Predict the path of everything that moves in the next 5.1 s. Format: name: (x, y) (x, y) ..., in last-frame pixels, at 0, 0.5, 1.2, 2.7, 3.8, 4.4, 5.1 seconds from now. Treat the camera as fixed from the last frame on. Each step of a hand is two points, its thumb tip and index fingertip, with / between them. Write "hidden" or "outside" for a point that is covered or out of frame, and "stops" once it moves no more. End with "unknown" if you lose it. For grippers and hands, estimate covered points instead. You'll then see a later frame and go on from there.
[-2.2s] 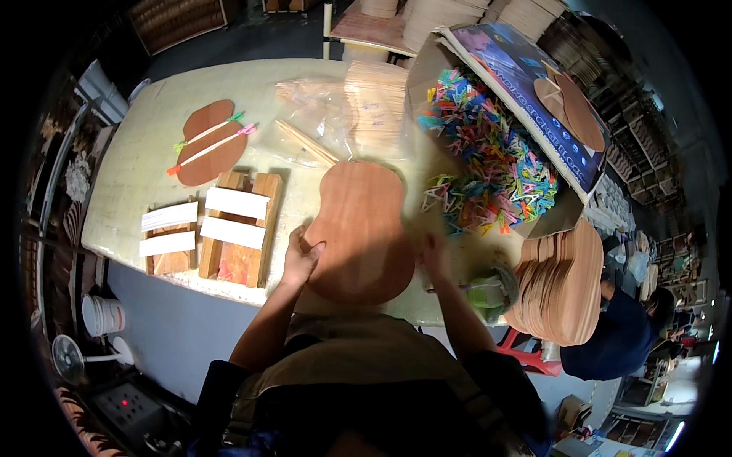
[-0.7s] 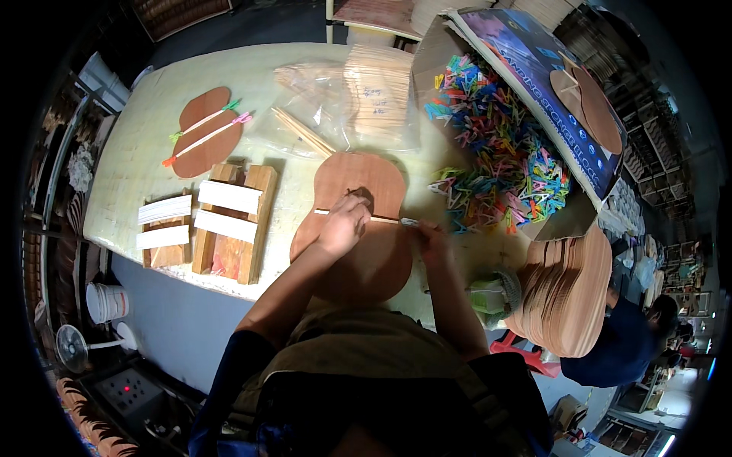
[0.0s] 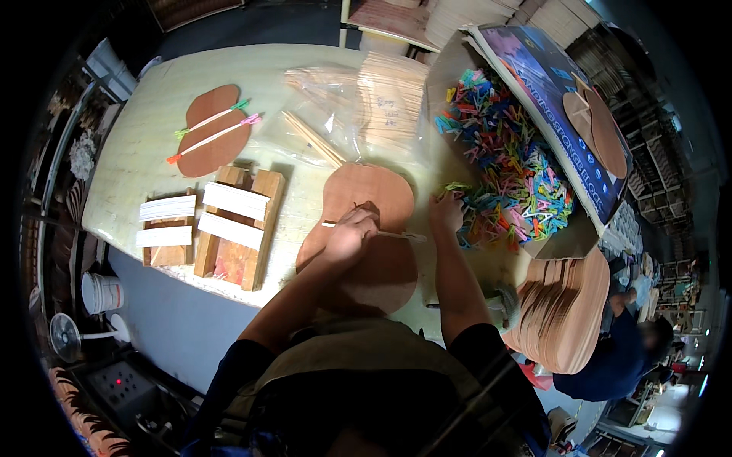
thin wooden brace strip: hidden hidden hidden (310, 254) (353, 270) (338, 269) (333, 273)
white clothespin: (416, 238) (416, 238) (416, 238) (416, 238) (416, 238) (416, 238) (381, 201)
white clothespin: hidden (325, 198) (313, 219) stops
left hand: (371, 231)/(370, 233) (372, 233)/(373, 232) (374, 231)/(373, 231) (300, 252)/(302, 248) (359, 265)/(359, 264) (363, 266)/(365, 260) (341, 275)/(340, 265)
right hand: (434, 195)/(447, 198) (323, 189)/(321, 187) (408, 173)/(412, 159) (439, 244)/(437, 244) (441, 230)/(449, 231) (328, 210)/(331, 206) (339, 212)/(334, 201)

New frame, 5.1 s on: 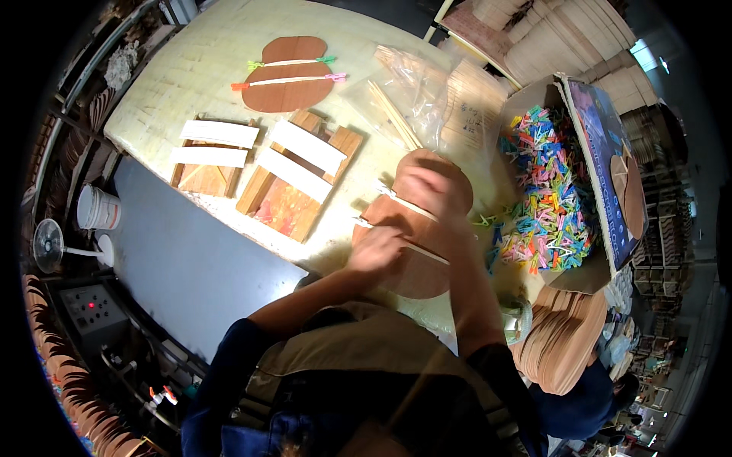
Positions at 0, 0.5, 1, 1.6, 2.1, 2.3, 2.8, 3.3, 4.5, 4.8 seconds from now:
guitar-shaped wooden panel: (416, 225) (380, 157) (270, 71) (287, 78) stops
guitar-shaped wooden panel: (576, 340) (576, 340) (576, 340) (562, 333) (577, 345) (580, 341) (574, 342) (560, 295) (417, 226) (417, 226)
thin wooden brace strip: (414, 207) (384, 141) (267, 61) (287, 65) stops
thin wooden brace strip: (406, 244) (374, 186) (262, 79) (284, 87) stops
thin wooden brace strip: hidden hidden hidden hidden hidden hidden hidden hidden (280, 182) (378, 186)
white clothespin: (460, 190) (450, 151) hidden hidden (326, 61) stops
white clothespin: (385, 190) (322, 123) hidden hidden hidden hidden hidden (249, 70) stops
pink clothespin: hidden (460, 206) (310, 75) (336, 80) stops
white clothespin: (360, 222) (294, 171) hidden hidden hidden hidden hidden (235, 95) stops
left hand: (396, 250)/(399, 240) (326, 218)/(326, 211) (257, 101)/(247, 100) (524, 356)/(554, 355) (525, 364)/(553, 362) (526, 362)/(553, 360) (524, 360)/(552, 359) (513, 295)/(518, 271) (269, 179)/(272, 178) (373, 189)/(373, 188)
right hand: (414, 191)/(410, 179) (534, 271)/(531, 259) (544, 343)/(542, 334) (564, 363)/(571, 373) (578, 377)/(571, 382) (586, 377)/(578, 379) (581, 373)/(575, 378) (563, 363)/(566, 358) (471, 258)/(485, 255) (482, 247)/(480, 244)

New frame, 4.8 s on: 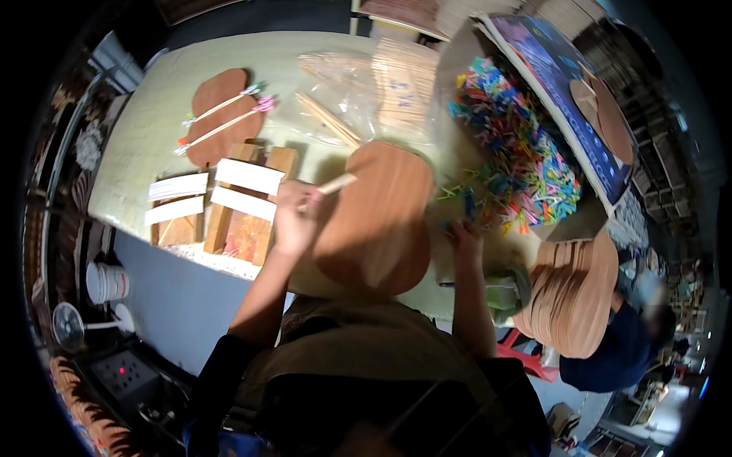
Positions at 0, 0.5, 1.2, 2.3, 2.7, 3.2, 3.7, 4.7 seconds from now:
thin wooden brace strip: (318, 192) (384, 208) stops
thin wooden brace strip: hidden hidden hidden hidden hidden (180, 218) (362, 235) (375, 240)
blue clothespin: (451, 227) (428, 222) stops
lime green clothespin: hidden hidden (440, 167) (332, 192) stops
left hand: (315, 196)/(314, 196) (389, 208)/(388, 208) (391, 209)/(388, 208) (377, 204)/(387, 194) (192, 210)/(188, 208) (176, 217)/(176, 220) (348, 235)/(346, 234) (383, 242)/(383, 241)
right hand: (457, 222)/(454, 219) (438, 226)/(437, 223) (433, 171)/(441, 161) (448, 216)/(449, 201) (456, 224)/(452, 217) (452, 232)/(457, 228) (449, 235)/(451, 232) (468, 224)/(470, 222)

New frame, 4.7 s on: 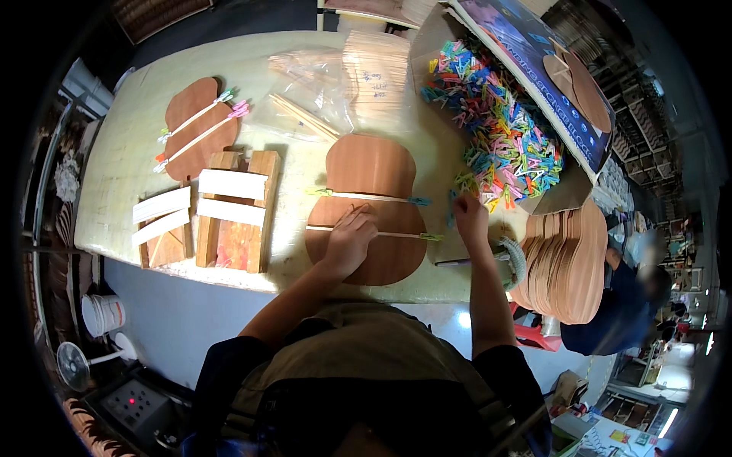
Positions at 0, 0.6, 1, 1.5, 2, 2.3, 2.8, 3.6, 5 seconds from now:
guitar-shaped wooden panel: (367, 210) (367, 210) (367, 210) (367, 210) (367, 210) (368, 212) (263, 142) (196, 127) (196, 127)
guitar-shaped wooden panel: (587, 262) (587, 262) (587, 262) (587, 262) (587, 262) (587, 262) (587, 262) (579, 266) (365, 211)
thin wooden brace strip: (369, 197) (369, 197) (369, 197) (369, 197) (369, 197) (369, 197) (253, 119) (191, 115) (191, 115)
thin wooden brace strip: (366, 232) (359, 230) (370, 233) (369, 232) (369, 232) (366, 230) (263, 157) (196, 133) (196, 133)
blue clothespin: (420, 202) (420, 202) (420, 202) (420, 202) (420, 202) (420, 202) (309, 93) (221, 92) (221, 92)
lime green clothespin: (319, 192) (319, 192) (319, 192) (319, 192) (319, 192) (319, 192) (202, 150) hidden hidden
lime green clothespin: (431, 238) (431, 238) (431, 238) (431, 238) (431, 238) (431, 238) (339, 124) (236, 103) (236, 103)
light blue clothespin: (453, 206) (352, 185) (312, 229) (299, 224) (299, 224) (299, 224) (197, 193) (158, 165) (158, 165)
thin dark-handled tool: (453, 262) (456, 259) (459, 257) (461, 255) (470, 264) (454, 265) stops
left hand: (374, 232)/(373, 231) (375, 232)/(373, 230) (366, 226)/(371, 225) (369, 233)/(368, 232) (367, 232)/(367, 231) (316, 251)/(301, 236) (241, 216)/(239, 207) (422, 187)/(433, 161) (319, 216)/(309, 193)
right hand: (455, 205)/(457, 203) (342, 175)/(341, 173) (293, 229)/(294, 228) (458, 248)/(457, 254) (459, 257)/(453, 260) (460, 276)/(463, 278) (501, 258)/(497, 256) (601, 311)/(614, 318) (468, 208)/(467, 192)

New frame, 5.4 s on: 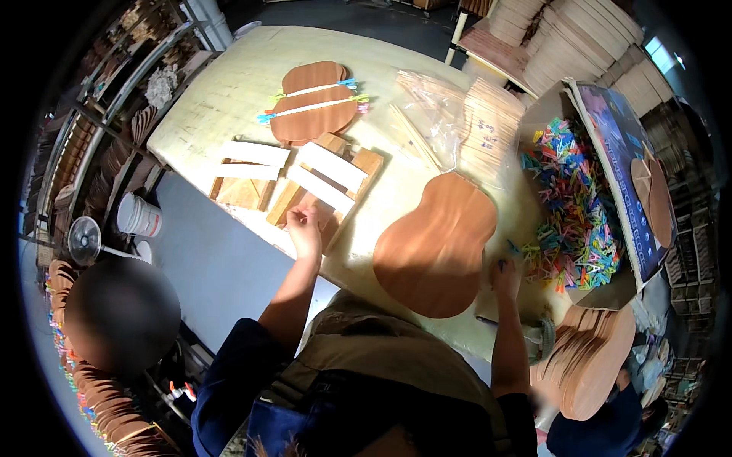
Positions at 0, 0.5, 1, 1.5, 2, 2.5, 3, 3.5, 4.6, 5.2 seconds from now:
thin wooden brace strip: hidden (312, 191) (448, 231) (449, 233) (447, 234) (439, 231) (444, 226) stops
thin wooden brace strip: hidden hidden hidden hidden hidden hidden hidden hidden (410, 227) (430, 257)
dark blue clothespin: (501, 265) (494, 269) (491, 265) (486, 253) (486, 246) stops
light blue clothespin: (514, 247) (514, 247) (514, 247) (514, 247) (493, 214) (409, 207) (404, 202) stops
white clothespin: hidden hidden hidden hidden hidden hidden hidden hidden (514, 277) (484, 286)
left hand: (314, 207)/(309, 208) (306, 189)/(306, 186) (450, 234)/(451, 234) (451, 236)/(451, 236) (452, 237)/(452, 237) (451, 240)/(455, 237) (446, 230)/(452, 226) (271, 187)/(266, 183) (396, 223)/(400, 222) (431, 258)/(435, 256)
right hand: (493, 267)/(502, 259) (491, 269)/(494, 263) (493, 265)/(496, 261) (486, 263)/(485, 262) (491, 203)/(492, 202) (409, 196)/(410, 193) (501, 257)/(512, 249) (489, 265)/(501, 265) (511, 287)/(505, 288) (494, 288)/(492, 293)

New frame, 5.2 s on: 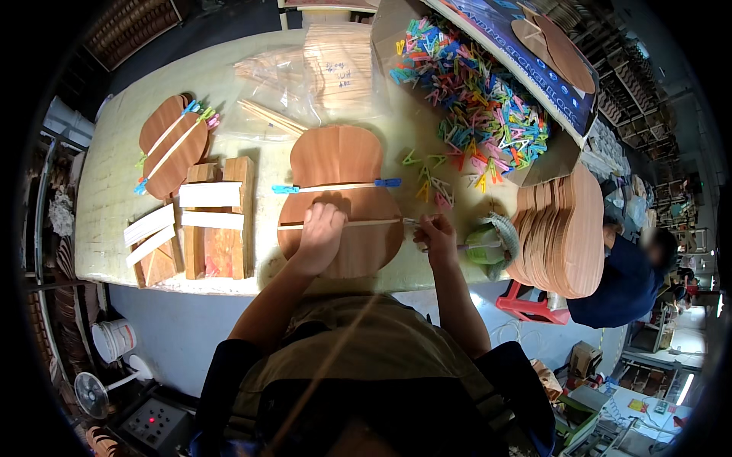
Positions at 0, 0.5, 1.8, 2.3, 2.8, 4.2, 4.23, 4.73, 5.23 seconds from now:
guitar-shaped wooden panel: (340, 202) (340, 202) (340, 202) (341, 203) (197, 140) (170, 147) stops
guitar-shaped wooden panel: (584, 231) (584, 231) (584, 231) (584, 234) (618, 231) (343, 203) stops
thin wooden brace strip: (336, 187) (336, 187) (336, 187) (336, 187) (185, 121) (163, 135) stops
thin wooden brace strip: (341, 224) (340, 226) (329, 224) (343, 224) (202, 151) (169, 152) stops
thin wooden brace strip: hidden hidden hidden hidden hidden (217, 227) (215, 225) (275, 188) (343, 186)
dark blue clothespin: (388, 183) (388, 183) (388, 183) (388, 183) (227, 86) (189, 109) stops
light blue clothespin: (285, 189) (285, 189) (285, 189) (285, 189) (144, 153) (137, 160) stops
white clothespin: (412, 222) (410, 222) (410, 222) (410, 222) (258, 112) (204, 117) stops
yellow clothespin: (424, 191) (422, 189) (282, 228) (278, 229) (150, 194) (136, 187) stops
lime green clothespin: hidden hidden hidden hidden hidden hidden hidden (405, 197) (395, 186)
left hand: (341, 225)/(344, 221) (341, 227)/(342, 224) (350, 227)/(353, 211) (306, 268)/(297, 264) (189, 216)/(183, 208) (205, 231)/(210, 231) (205, 229)/(210, 228) (273, 192)/(272, 192) (349, 187)/(349, 187)
right hand: (425, 217)/(426, 222) (425, 204)/(426, 201) (276, 219)/(271, 208) (588, 258)/(614, 265) (629, 269)/(620, 262) (421, 181)/(421, 177) (419, 180)/(420, 177) (408, 198)/(411, 182) (408, 189)/(408, 185)

